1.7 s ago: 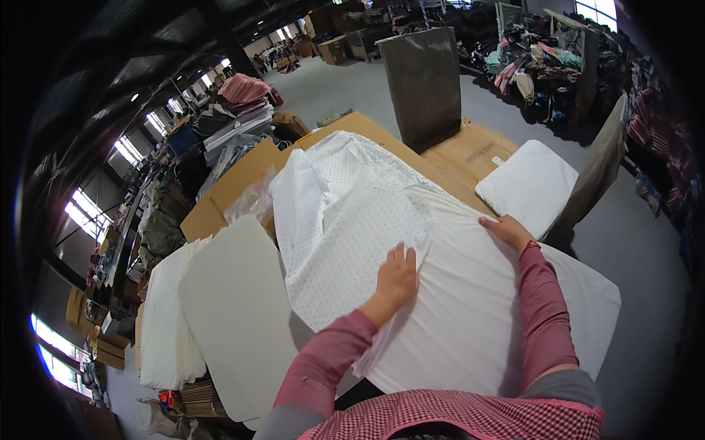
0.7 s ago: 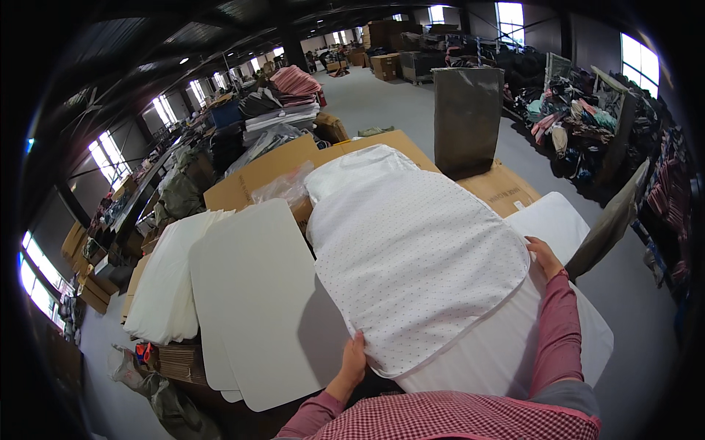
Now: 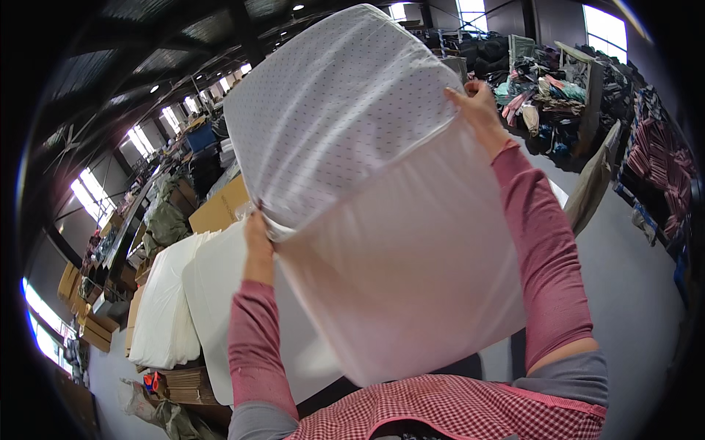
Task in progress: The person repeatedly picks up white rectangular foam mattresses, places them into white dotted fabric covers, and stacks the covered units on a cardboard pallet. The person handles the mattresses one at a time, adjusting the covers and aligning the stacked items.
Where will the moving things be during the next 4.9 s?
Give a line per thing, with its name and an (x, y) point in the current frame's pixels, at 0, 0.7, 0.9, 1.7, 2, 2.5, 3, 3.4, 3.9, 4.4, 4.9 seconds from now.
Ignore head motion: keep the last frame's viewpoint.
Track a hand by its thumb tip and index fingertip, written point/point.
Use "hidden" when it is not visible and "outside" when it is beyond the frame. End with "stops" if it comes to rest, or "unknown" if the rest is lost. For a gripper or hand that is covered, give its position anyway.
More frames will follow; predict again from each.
white foam mattress: (402, 264) (344, 389) (390, 366) (349, 371) (346, 361) hidden hidden hidden hidden hidden hidden
white dotted fabric cover: (336, 121) (363, 284) (363, 290) (350, 286) (347, 283) (339, 298) (336, 284) (335, 285) (324, 284) (326, 264) (492, 158)
left hand: (259, 209)/(265, 210) (291, 371)/(299, 365) (284, 364)/(293, 359) (270, 321)/(280, 324) (272, 342)/(275, 347) (294, 377)/(317, 368) (304, 362)/(313, 355) (288, 352)/(299, 354) (249, 344)/(265, 344) (240, 336)/(248, 330) (381, 205)/(389, 206)
right hand: (444, 95)/(455, 92) (481, 325)/(477, 322) (494, 320)/(487, 315) (386, 364)/(383, 363) (378, 349)/(376, 349) (370, 359)/(366, 358) (324, 370)/(332, 370) (388, 362)/(392, 362) (435, 308)/(440, 307) (386, 284)/(388, 275) (520, 208)/(521, 203)

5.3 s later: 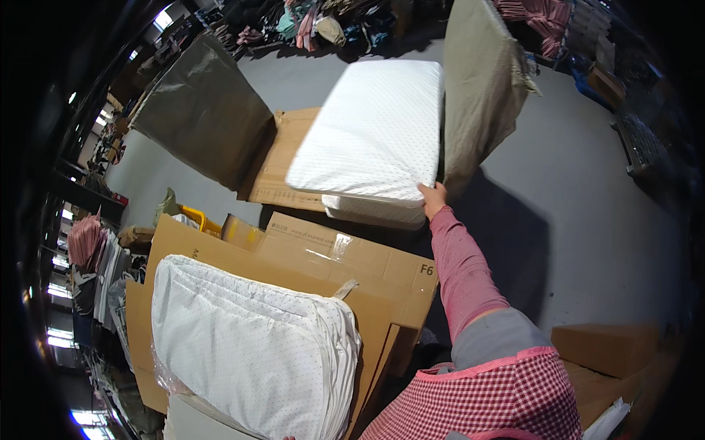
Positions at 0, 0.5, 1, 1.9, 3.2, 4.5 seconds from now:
white dotted fabric cover: (374, 130) (397, 167) stops
left hand: outside/(287, 438) outside outside outside outside outside
right hand: (422, 187)/(424, 185) (437, 271)/(437, 271) (446, 283)/(444, 280) outside (269, 429)/(285, 413) (143, 401)/(161, 369)

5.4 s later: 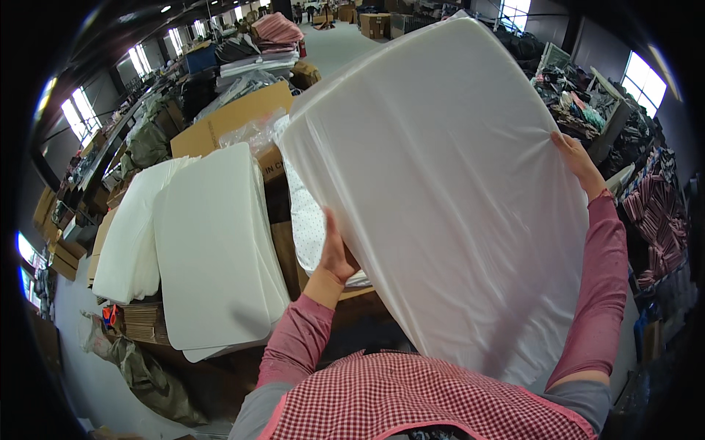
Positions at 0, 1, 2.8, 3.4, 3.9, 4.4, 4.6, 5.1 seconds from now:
white foam mattress: (446, 203) (476, 279) (463, 250) (480, 253) (478, 250) (472, 251) (468, 264) (466, 259)
white dotted fabric cover: (308, 220) (344, 184) (353, 150) (391, 195) (392, 196) (389, 199) (393, 198) (383, 189)
left hand: (336, 207)/(368, 207) (344, 266)/(342, 266) (401, 165)/(400, 163) (416, 150)/(408, 119) (403, 112)/(405, 115) (424, 130)/(424, 133) (374, 159)/(373, 174) (351, 282)/(355, 279)
right hand: (553, 132)/(547, 137) (555, 227)/(558, 243) (458, 169)/(471, 176) (464, 162)/(459, 152) (464, 162)/(459, 153) (460, 158)/(452, 151) (467, 164)/(459, 157) (473, 159)/(469, 146)

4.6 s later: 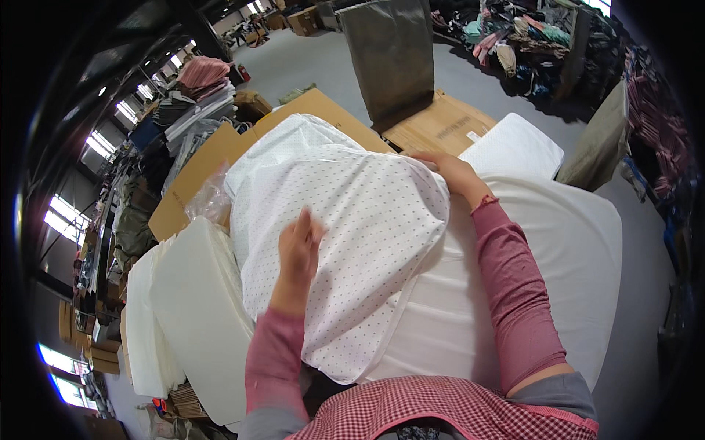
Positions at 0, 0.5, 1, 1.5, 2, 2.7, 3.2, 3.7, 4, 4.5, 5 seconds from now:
white foam mattress: (463, 291) (458, 288) (382, 258) (308, 314) (390, 386) (366, 385) (343, 382) (333, 373) (328, 387) (323, 386) hidden
white dotted fabric cover: (347, 247) (338, 235) (218, 156) (224, 161) (318, 290) (324, 306) (310, 311) (301, 294) (297, 295) (297, 300) (306, 306)
left hand: (304, 218)/(310, 236) (335, 352)/(342, 340) (232, 302)/(230, 292) (179, 290)/(184, 284) (271, 396)/(278, 392) (260, 388)/(268, 375) (295, 399)/(306, 387) (275, 393)/(273, 379) (322, 398)/(311, 378) (327, 388)/(307, 371) (337, 374)/(319, 362)
right hand: (426, 166)/(415, 159) (435, 151)/(426, 135) (355, 26)/(327, 23) (371, 139)/(364, 137) (465, 336)/(466, 336) (389, 377)/(387, 372) (353, 380)/(354, 382) (414, 300)/(411, 282) (381, 311)/(371, 303) (393, 315)/(396, 317) (414, 376)/(413, 375)

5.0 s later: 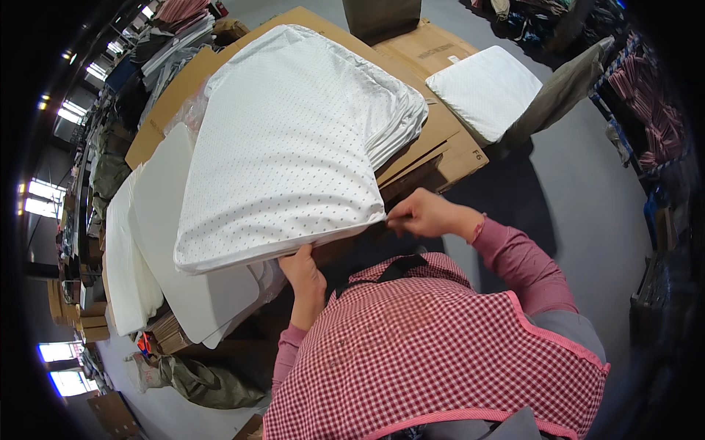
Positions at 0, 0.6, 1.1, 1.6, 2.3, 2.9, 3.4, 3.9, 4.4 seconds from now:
white dotted fabric cover: (281, 165) (252, 171) (250, 179) (278, 159) (358, 61) (470, 43) (476, 86) stops
left hand: (310, 236)/(292, 226) (300, 251)/(286, 248) (231, 285)/(228, 280) (214, 231)/(232, 219) (198, 115)/(225, 97) (200, 213)/(213, 209) (216, 263)/(225, 260) (235, 304)/(238, 300) (171, 294)/(172, 293)
right hand: (390, 227)/(388, 229) (321, 240)/(310, 234) (360, 214)/(352, 214) (414, 197)/(410, 191) (456, 155)/(448, 144) (494, 90)/(494, 92) (457, 137)/(456, 137) (448, 128)/(444, 129) (375, 143)/(376, 141)

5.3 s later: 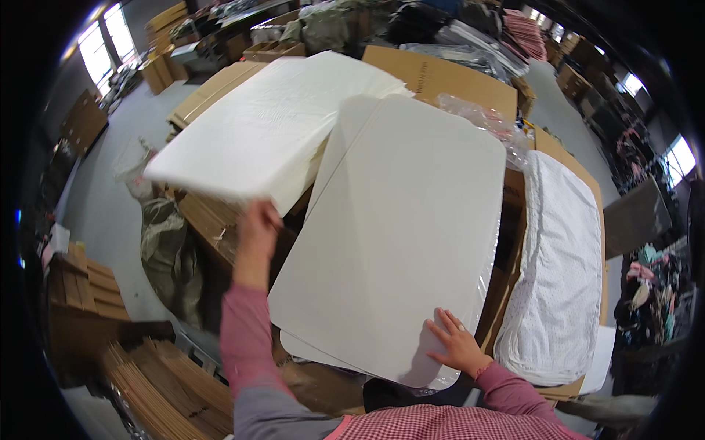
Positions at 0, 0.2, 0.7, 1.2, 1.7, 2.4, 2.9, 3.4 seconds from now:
white foam mattress: (253, 132) (269, 258) (374, 256) (389, 238) (417, 254) (590, 374) (568, 411) (560, 413)
left hand: (263, 203)/(268, 209) (367, 300)/(376, 309) (287, 303)/(301, 308) (272, 293)/(284, 301) (318, 335)/(329, 331) (564, 408)/(559, 403) (515, 355)/(512, 351) (515, 344)/(514, 338)
right hand: (429, 351)/(432, 321) (411, 307)/(408, 304) (444, 338)/(462, 328) (446, 333)/(462, 330) (541, 300)/(531, 309) (653, 379)/(644, 383) (611, 424)/(601, 428) (603, 427)/(593, 432)

